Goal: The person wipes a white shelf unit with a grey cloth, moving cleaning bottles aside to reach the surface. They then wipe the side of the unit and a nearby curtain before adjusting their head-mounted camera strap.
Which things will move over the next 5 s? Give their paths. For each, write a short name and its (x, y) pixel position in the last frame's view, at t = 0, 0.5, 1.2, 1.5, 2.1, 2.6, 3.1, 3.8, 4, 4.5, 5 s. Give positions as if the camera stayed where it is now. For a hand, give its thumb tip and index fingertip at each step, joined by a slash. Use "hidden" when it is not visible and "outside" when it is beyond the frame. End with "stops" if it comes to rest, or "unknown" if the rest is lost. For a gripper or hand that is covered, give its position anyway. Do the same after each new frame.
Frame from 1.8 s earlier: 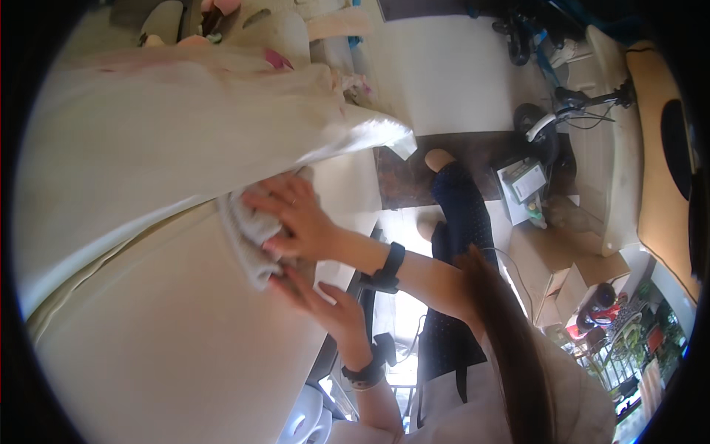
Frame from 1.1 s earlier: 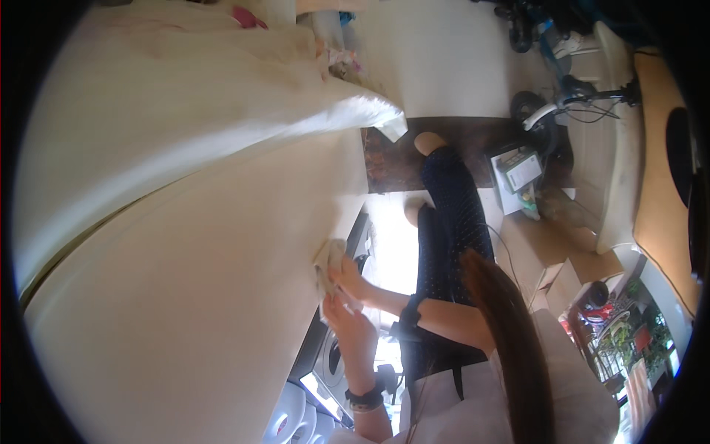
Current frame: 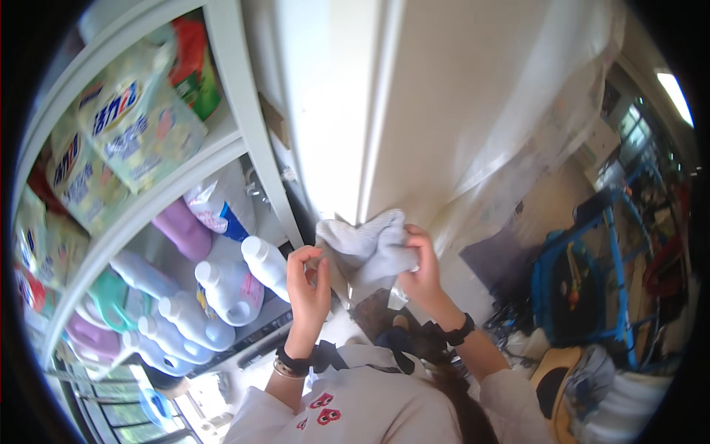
grey cloth: (366, 250) (394, 126) (389, 228) (376, 267) (398, 300) (431, 309) (414, 307) (431, 251) (444, 214) (464, 86) (425, 166)
left hand: (324, 263)/(316, 253) (264, 82)/(230, 35) (383, 242)/(350, 211) (370, 272)/(344, 249) (365, 305)/(363, 291) (417, 325)/(417, 301) (373, 286)/(399, 276) (349, 278)/(369, 256) (352, 261)/(357, 241) (405, 128)/(370, 103) (419, 197)/(419, 172)
right hand: (397, 260)/(404, 241) (502, 135)/(521, 99) (395, 242)/(425, 229) (387, 272)/(393, 256) (424, 306)/(422, 291) (448, 312)/(452, 288) (433, 323)/(442, 293) (467, 231)/(461, 219) (472, 194)/(471, 175) (489, 81)/(521, 50) (432, 155)/(437, 135)

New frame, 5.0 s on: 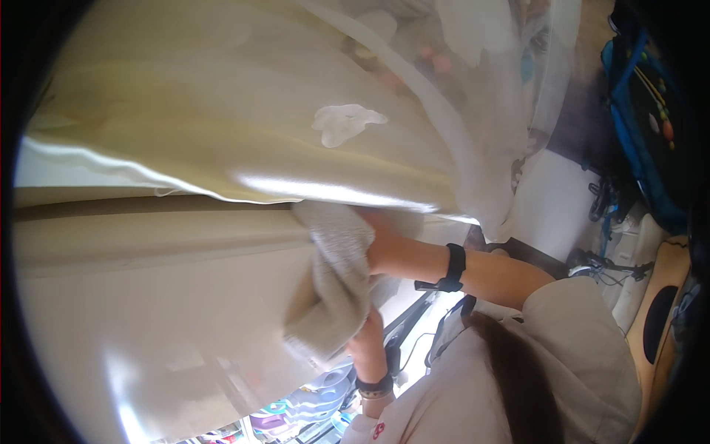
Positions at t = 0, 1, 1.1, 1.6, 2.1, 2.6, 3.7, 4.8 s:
grey cloth: (333, 277) (418, 278) (412, 284) (395, 306) (442, 298) (515, 302) (548, 255) (594, 152)
left hand: (360, 296)/(331, 293) (424, 323)/(416, 312) (425, 324)/(414, 313) (415, 333)/(407, 322) (441, 321)/(439, 308) (480, 304)/(483, 297) (530, 226)/(533, 224) (574, 112)/(574, 112)
right hand: (329, 262)/(320, 213) (412, 294)/(411, 274) (397, 318)/(395, 293) (363, 359)/(357, 347) (446, 316)/(452, 305) (540, 305)/(543, 303) (545, 290)/(545, 290) (607, 203)/(602, 206)

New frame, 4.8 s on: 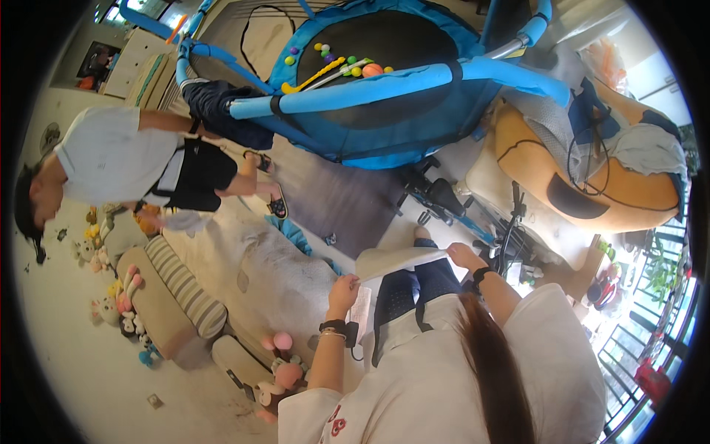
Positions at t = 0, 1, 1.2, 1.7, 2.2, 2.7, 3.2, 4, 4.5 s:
grey cloth: (397, 262) (389, 242) (393, 240) (409, 217) (361, 218) (348, 246) (343, 218) (426, 179) (430, 165)
black plastic head strap frame: (588, 150) (588, 150) (588, 150) (588, 150) (604, 151) (643, 139) (525, 140) (492, 124) (344, 143)
left hand: (357, 283)/(356, 279) (341, 255)/(338, 253) (347, 248)/(343, 246) (375, 224)/(371, 221) (338, 232)/(333, 230) (328, 252)/(324, 251) (307, 236)/(306, 238) (416, 152)/(403, 134) (410, 135)/(409, 128)
right hand: (447, 250)/(448, 252) (431, 246)/(431, 243) (441, 243)/(438, 240) (518, 213)/(520, 204) (612, 182)/(600, 181) (631, 206)/(625, 208) (613, 158)/(595, 167) (583, 165)/(579, 152) (544, 209)/(586, 75)

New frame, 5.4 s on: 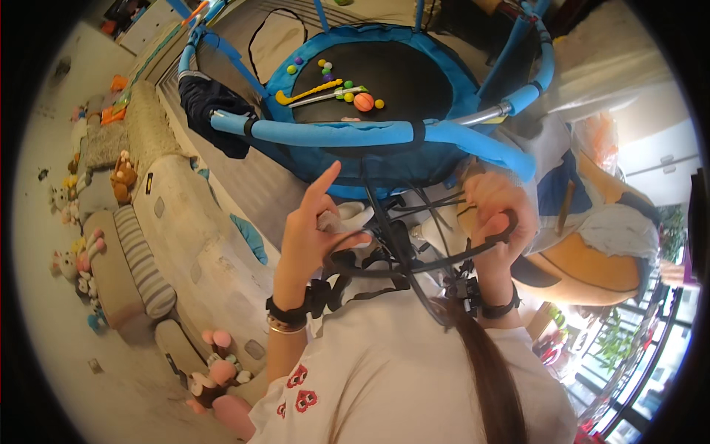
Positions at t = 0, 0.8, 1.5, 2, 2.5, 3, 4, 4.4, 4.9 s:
grey cloth: (346, 220) (371, 227) (344, 239) (342, 227) (348, 232) (342, 225) (350, 230) (350, 221) (355, 232)
black plastic head strap frame: (416, 244) (420, 251) (393, 258) (397, 252) (409, 223) (409, 206) (416, 212) (422, 216) (416, 219)
left hand: (360, 228)/(341, 176) (368, 217)/(358, 219) (335, 209)/(335, 211) (358, 233)/(360, 195) (363, 297)/(342, 142) (362, 228)/(354, 181) (358, 194)/(357, 189) (377, 262)/(366, 167) (379, 250)/(366, 180)
right hand: (493, 225)/(484, 211) (510, 337)/(457, 180) (458, 239)/(458, 227) (454, 212)/(452, 192) (453, 170)/(451, 157) (460, 222)/(469, 145) (459, 188)/(483, 195) (452, 238)/(474, 164) (469, 205)/(466, 153)

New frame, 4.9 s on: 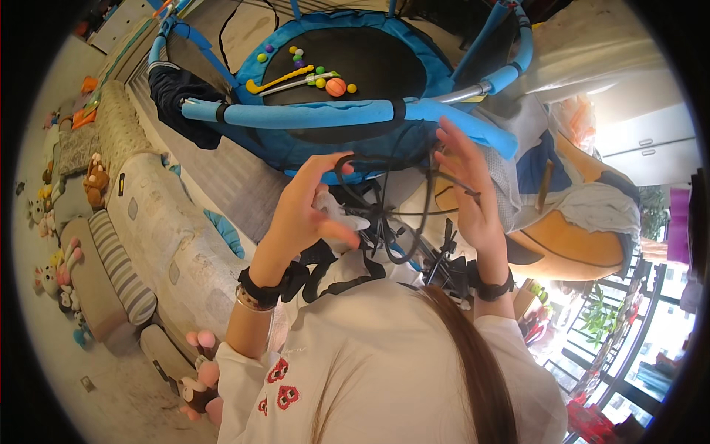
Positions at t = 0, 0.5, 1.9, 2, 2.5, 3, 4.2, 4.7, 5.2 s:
grey cloth: (337, 215) (339, 212) (248, 235) (244, 236) (244, 256) (239, 248) (177, 238) (157, 253) (151, 249)
black plastic head strap frame: (402, 198) (406, 202) (587, 192) (587, 174) (566, 139) stops
left hand: (364, 233)/(346, 159) (336, 186)/(339, 179) (211, 204)/(210, 191) (197, 211)/(195, 198) (195, 238)/(194, 227) (198, 230)/(200, 222) (170, 237)/(170, 237) (124, 257)/(122, 258) (126, 260)/(128, 261)
right hand: (456, 181)/(451, 128) (452, 213)/(455, 205) (611, 195)/(601, 198) (605, 180)/(596, 185) (567, 181)/(570, 180) (542, 215)/(546, 209) (277, 231)/(270, 208) (191, 239)/(183, 236) (294, 163)/(293, 157)

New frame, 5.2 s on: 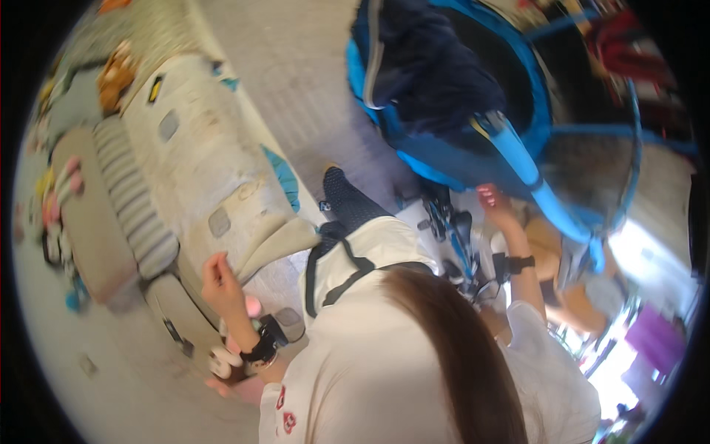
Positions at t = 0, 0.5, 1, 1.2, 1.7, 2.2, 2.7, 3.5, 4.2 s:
grey cloth: (277, 244) (233, 204) (271, 221) (290, 235) (361, 250) (402, 261) (400, 268) (407, 289) (322, 281)
left hand: (221, 256)/(222, 255) (184, 208)/(185, 208) (216, 212)/(212, 208) (238, 221)/(233, 219) (316, 237)/(309, 233) (388, 243)/(381, 237) (398, 255)/(389, 247) (393, 273)/(383, 264) (299, 304)/(289, 306)
right hand: (481, 196)/(479, 188) (551, 271)/(549, 269) (546, 304)/(543, 301) (539, 310)/(537, 306) (471, 311)/(467, 309) (429, 337)/(424, 335) (418, 325)/(421, 327) (444, 283)/(444, 280) (350, 258)/(345, 246)

